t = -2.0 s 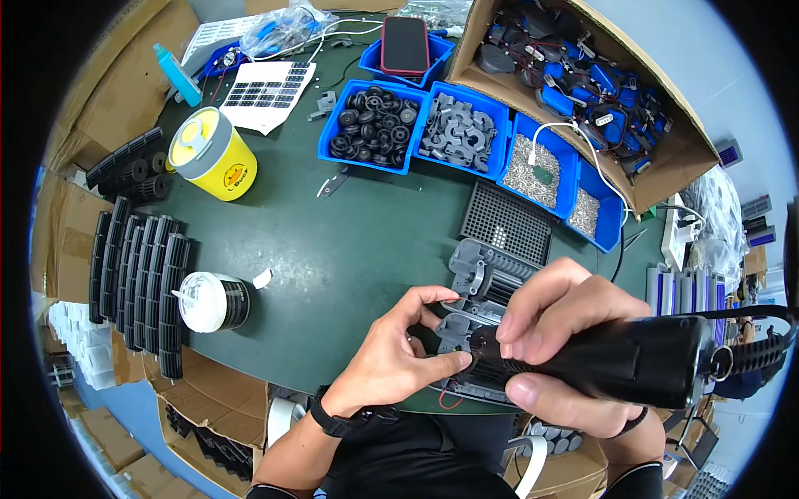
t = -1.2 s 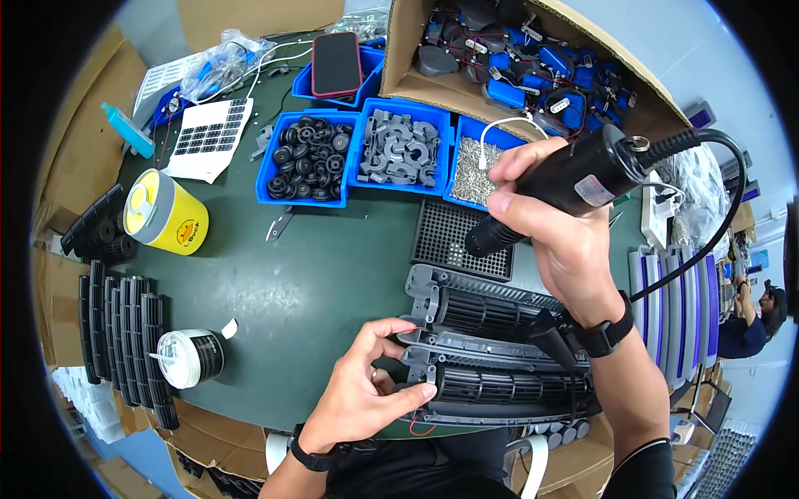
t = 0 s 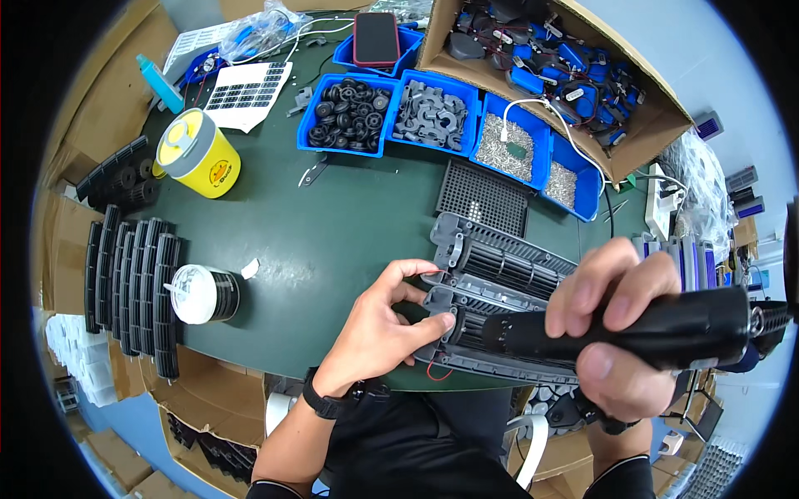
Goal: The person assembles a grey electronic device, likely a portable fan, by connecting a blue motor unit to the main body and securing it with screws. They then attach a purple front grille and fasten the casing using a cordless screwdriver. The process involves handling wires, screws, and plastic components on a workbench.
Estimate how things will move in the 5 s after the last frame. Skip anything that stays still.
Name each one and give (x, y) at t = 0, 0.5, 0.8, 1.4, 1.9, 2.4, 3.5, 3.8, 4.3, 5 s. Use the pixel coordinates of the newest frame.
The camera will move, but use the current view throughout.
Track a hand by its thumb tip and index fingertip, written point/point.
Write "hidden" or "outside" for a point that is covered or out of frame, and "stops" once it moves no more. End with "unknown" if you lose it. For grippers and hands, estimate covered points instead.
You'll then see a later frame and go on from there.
black electric screwdriver: (624, 331) (566, 354) (548, 369) (677, 302) (636, 314) stops
grey fan housing with black rotor: (509, 346) (491, 339) (485, 338) (524, 347) (517, 362) (532, 372) hidden hidden (714, 250) (759, 239)
grey fan housing with black rotor: (514, 267) (514, 267) (514, 267) (514, 267) (514, 267) (514, 269) (617, 243) (617, 246) (655, 277) (692, 286)
left hand: (448, 323)/(431, 270) (452, 321)/(434, 269) (453, 321)/(432, 269) (438, 320)/(412, 256) (435, 335)/(401, 301) (475, 360)/(438, 313) unknown
right hand: (581, 370)/(622, 313) (490, 378)/(522, 341) (470, 387)/(488, 360) (704, 254)/(679, 252) (610, 309)/(616, 286) (524, 251)/(525, 244) (644, 262)/(644, 279) (632, 273)/(635, 288) (688, 315)/(717, 284) (690, 334)/(714, 329)

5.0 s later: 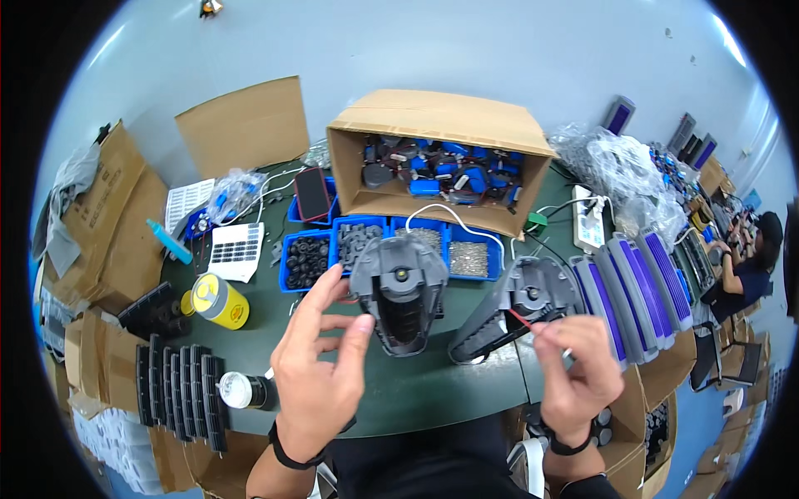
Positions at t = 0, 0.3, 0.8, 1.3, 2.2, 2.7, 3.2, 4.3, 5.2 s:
grey cap with blue battery and wires: hidden hidden hidden hidden hidden hidden (562, 284) (456, 438) (443, 439)
grey cap with blue battery and wires: hidden hidden hidden hidden hidden (417, 190) (348, 345) stops
left hand: (362, 320)/(344, 279) (381, 333)/(371, 321) (408, 352)/(400, 335) (398, 336)/(375, 295) (411, 191)/(396, 191) (413, 178)/(408, 182) (334, 340)/(328, 326) (459, 458)/(454, 432) (446, 442)/(449, 411)
right hand: (543, 340)/(549, 331) (508, 359)/(504, 348) (501, 358)/(491, 349) (507, 355)/(524, 317) (482, 191)/(482, 170) (476, 186)/(484, 163) (564, 285)/(566, 268) (469, 436)/(465, 416) (453, 425)/(448, 417)

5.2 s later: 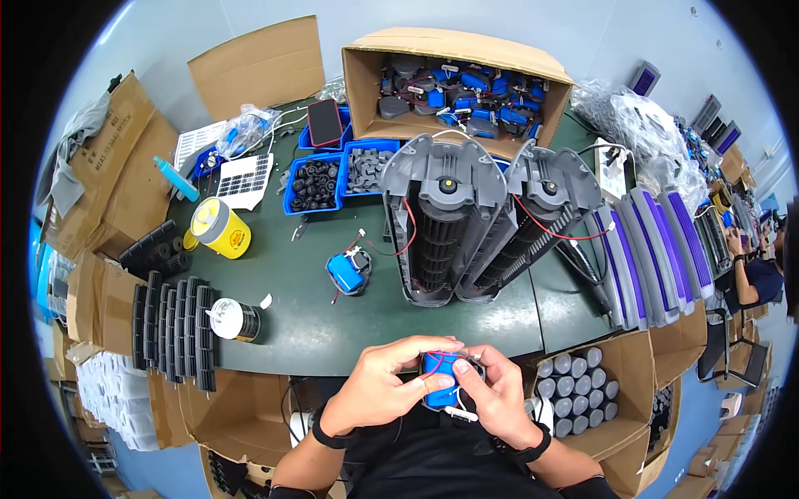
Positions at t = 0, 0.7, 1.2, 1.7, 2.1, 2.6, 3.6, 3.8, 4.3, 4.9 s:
grey cap with blue battery and wires: (444, 380) (436, 391) (435, 349) (419, 357) (428, 366) (413, 352) (411, 347) (417, 351) (425, 350) (437, 348)
left hand: (448, 383)/(453, 345) (433, 361)/(440, 352) (403, 332)/(410, 313) (390, 325)/(446, 326) (408, 334)/(450, 323) (384, 320)/(431, 320) (375, 317)/(425, 307) (389, 326)/(430, 311) (404, 333)/(436, 311) (418, 325)/(447, 306)
right hand: (457, 364)/(451, 357) (449, 364)/(436, 361) (449, 353)/(451, 331) (433, 360)/(447, 328) (436, 361)/(441, 346) (423, 401)/(437, 351) (452, 362)/(456, 342) (456, 349)/(448, 347) (447, 341)/(450, 341) (462, 346)/(470, 344)

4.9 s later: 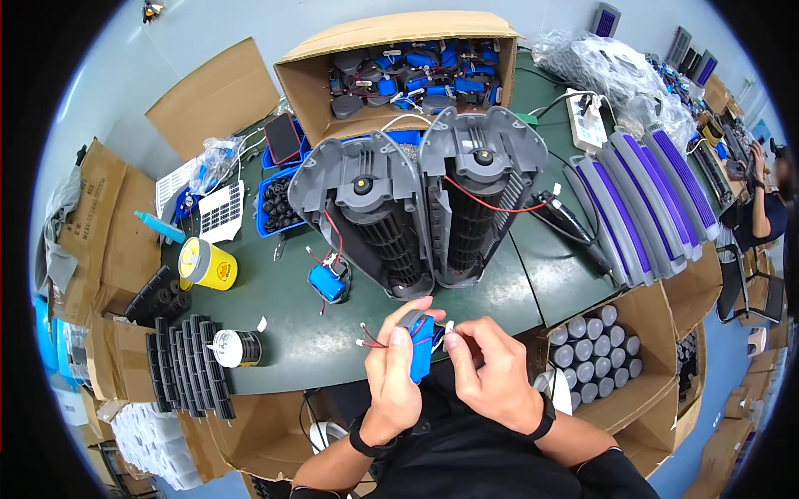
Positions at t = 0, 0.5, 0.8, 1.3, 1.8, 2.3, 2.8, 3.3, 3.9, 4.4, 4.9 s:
grey fan housing with black rotor: (474, 200) (474, 200) (474, 200) (474, 200) (474, 200) (473, 203) (481, 204) (507, 233) (512, 257) (514, 267) (528, 283)
grey cap with blue battery and wires: (419, 346) (418, 349) (418, 346) (413, 342) (429, 355) (372, 354) (522, 69) (545, 150) (531, 203) (532, 228) (473, 260)
left hand: (391, 327)/(424, 300) (388, 334)/(422, 304) (384, 331)/(420, 301) (375, 314)/(422, 295) (399, 331)/(444, 316) (330, 309)/(398, 311) (545, 72)/(509, 53) (572, 161)/(541, 108) (534, 230)/(543, 160) (537, 258)/(557, 164) (478, 315)/(506, 200)
right hand: (448, 338)/(456, 335) (441, 352)/(447, 353) (441, 340)/(450, 343) (445, 352)/(457, 359) (456, 350)/(469, 368) (434, 278)/(509, 191) (435, 261)/(487, 177) (452, 287)/(503, 199) (456, 296)/(499, 209) (456, 301)/(498, 216) (443, 315)/(484, 234)

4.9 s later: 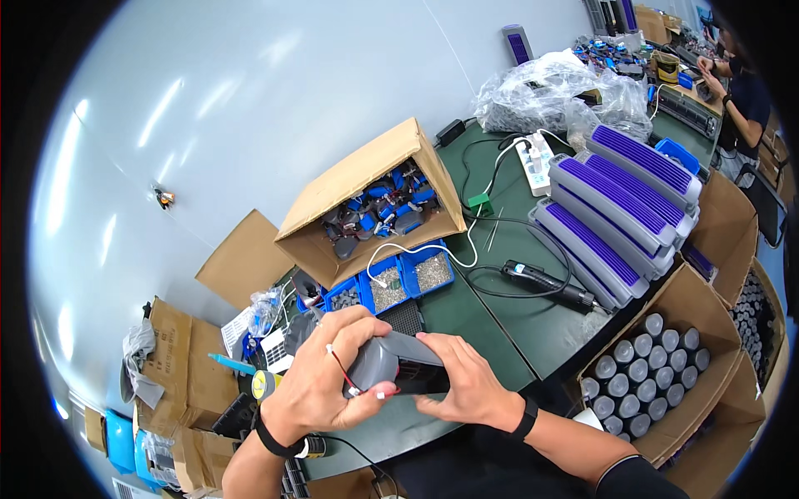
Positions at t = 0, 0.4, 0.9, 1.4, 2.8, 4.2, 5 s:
grey fan housing with black rotor: (415, 367) (421, 358) (410, 347) (417, 335) (418, 284) (409, 284) (409, 284)
grey cap with blue battery and wires: (372, 362) (384, 349) (368, 328) (373, 304) (392, 237) stops
grey cap with blue battery and wires: hidden hidden hidden hidden (370, 380) (404, 454) (396, 442)
left hand: (394, 392)/(383, 321) (403, 374)/(385, 307) (429, 382)/(402, 278) (412, 259)/(411, 268) (385, 393)/(344, 367) (381, 443)/(384, 425) (375, 429)/(363, 420)
right hand: (423, 394)/(421, 333) (419, 389)/(436, 321) (428, 395)/(435, 301) (480, 366)/(446, 341) (462, 314)/(487, 245) (401, 447)/(397, 428) (394, 437)/(392, 420)

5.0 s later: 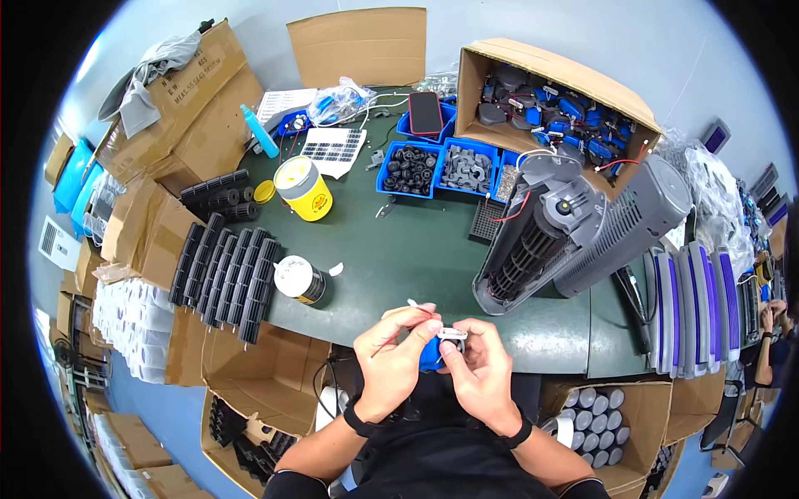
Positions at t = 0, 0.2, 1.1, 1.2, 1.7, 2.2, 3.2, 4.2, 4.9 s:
grey cap with blue battery and wires: (436, 351) (436, 344) (439, 333) (437, 333) (431, 329) (436, 335) (440, 328) (439, 337) (430, 321)
left hand: (436, 326)/(431, 307) (429, 319)/(415, 298) (410, 313)/(421, 299) (411, 308)/(449, 295) (405, 301)/(447, 294) (419, 321)/(445, 294) (417, 307)/(452, 287) (423, 328)/(448, 294) (404, 296)/(449, 281)
right hand: (445, 347)/(454, 325) (452, 336)/(463, 319) (452, 342)/(473, 327) (454, 345)/(476, 328) (469, 344)/(479, 320) (458, 343)/(460, 337) (474, 333)/(472, 332) (452, 346)/(455, 353) (475, 331)/(468, 346)

